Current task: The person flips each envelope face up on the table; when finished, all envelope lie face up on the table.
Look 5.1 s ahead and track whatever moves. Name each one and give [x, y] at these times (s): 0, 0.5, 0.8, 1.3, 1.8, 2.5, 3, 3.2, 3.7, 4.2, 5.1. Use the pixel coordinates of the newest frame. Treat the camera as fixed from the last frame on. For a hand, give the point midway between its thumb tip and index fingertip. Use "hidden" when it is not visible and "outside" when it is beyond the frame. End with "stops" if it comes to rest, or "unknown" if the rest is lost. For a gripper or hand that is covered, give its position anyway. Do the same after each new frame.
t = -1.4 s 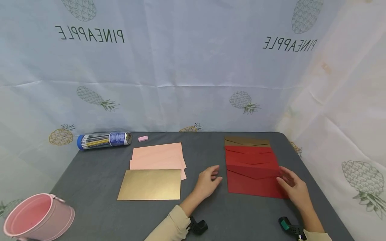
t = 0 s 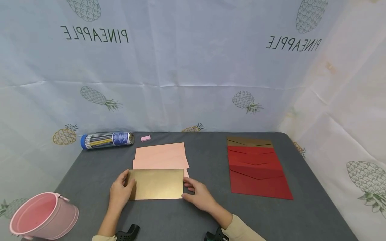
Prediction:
gold envelope: [156, 184] [160, 181] [163, 180] [163, 179] [177, 155] [200, 138] [202, 150] [201, 150] [205, 158] [210, 155] [203, 146]
pink envelope: [159, 164] [159, 164] [159, 164] [159, 164] [159, 164] [159, 164] [159, 164] [159, 164] [159, 164] [159, 164] [151, 167]
pink envelope: [160, 153] [160, 153] [160, 153] [160, 153] [160, 153] [160, 153] [160, 153] [160, 153] [160, 153] [160, 153] [150, 157]
left hand: [127, 177] [129, 175] [132, 174] [133, 173] [145, 152] [194, 151] [178, 148] [175, 148] [179, 156] [185, 152] [182, 143]
right hand: [181, 188] [188, 180] [191, 178] [191, 178] [204, 159] [193, 159] [219, 149] [228, 147] [230, 151] [232, 151] [224, 142]

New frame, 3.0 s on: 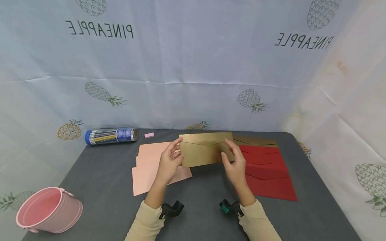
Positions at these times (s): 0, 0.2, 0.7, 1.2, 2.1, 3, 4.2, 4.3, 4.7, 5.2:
gold envelope: [206, 149] [206, 149] [210, 157] [214, 154] [207, 145] stops
left hand: [182, 147] [179, 147] [183, 154] [189, 151] [186, 141] [182, 140] [128, 173] [125, 176] stops
right hand: [224, 148] [233, 147] [234, 151] [236, 150] [228, 141] [226, 141] [191, 166] [189, 167] stops

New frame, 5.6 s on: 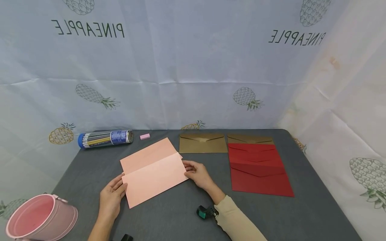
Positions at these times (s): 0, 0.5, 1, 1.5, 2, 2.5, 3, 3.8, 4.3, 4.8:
pink envelope: [155, 179] [158, 174] [192, 143] [200, 136] [200, 146] [201, 146] [203, 152] [205, 160] [203, 150] [203, 151]
left hand: [122, 180] [124, 173] [160, 149] [202, 148] [181, 145] [175, 145] [176, 148] [181, 157] [181, 147] [180, 148]
right hand: [183, 169] [184, 165] [209, 147] [197, 154] [196, 156] [229, 141] [230, 144] [229, 154] [226, 145] [224, 145]

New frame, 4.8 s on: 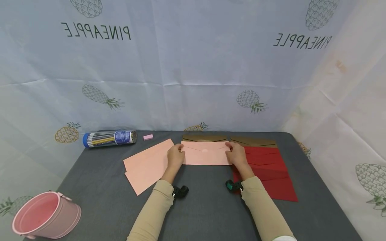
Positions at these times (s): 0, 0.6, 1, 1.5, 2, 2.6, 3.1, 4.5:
left hand: [183, 149] [182, 150] [182, 151] [178, 151] [139, 163] [123, 172] [122, 172] [117, 170]
right hand: [227, 148] [227, 148] [227, 150] [224, 147] [198, 152] [176, 154] stops

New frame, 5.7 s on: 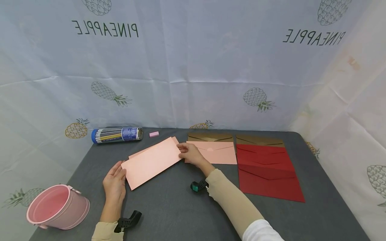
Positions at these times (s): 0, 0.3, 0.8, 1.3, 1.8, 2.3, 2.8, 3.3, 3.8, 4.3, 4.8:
pink envelope: [152, 163] [155, 164] [168, 164] [178, 154] [187, 140] [193, 136] [198, 138] [201, 143] [204, 150] [207, 156] [212, 165]
left hand: [120, 166] [123, 165] [136, 164] [146, 151] [200, 146] [194, 146] [182, 142] [174, 143] [174, 147] [179, 152] [187, 161]
right hand: [176, 151] [180, 153] [193, 157] [205, 152] [209, 147] [197, 156] [195, 159] [236, 139] [234, 144] [234, 150] [236, 163]

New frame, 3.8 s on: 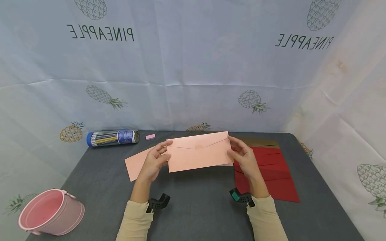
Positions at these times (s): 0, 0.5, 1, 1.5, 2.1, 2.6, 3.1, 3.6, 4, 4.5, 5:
pink envelope: [200, 151] [202, 157] [208, 167] stops
left hand: [170, 149] [175, 154] [183, 163] [183, 161] [182, 161] [182, 162] [177, 157] [143, 155] [126, 159] [122, 162] [117, 159]
right hand: [229, 145] [229, 151] [232, 164] [231, 161] [230, 162] [230, 163] [234, 159] [213, 154] [185, 151] [175, 149] [173, 147]

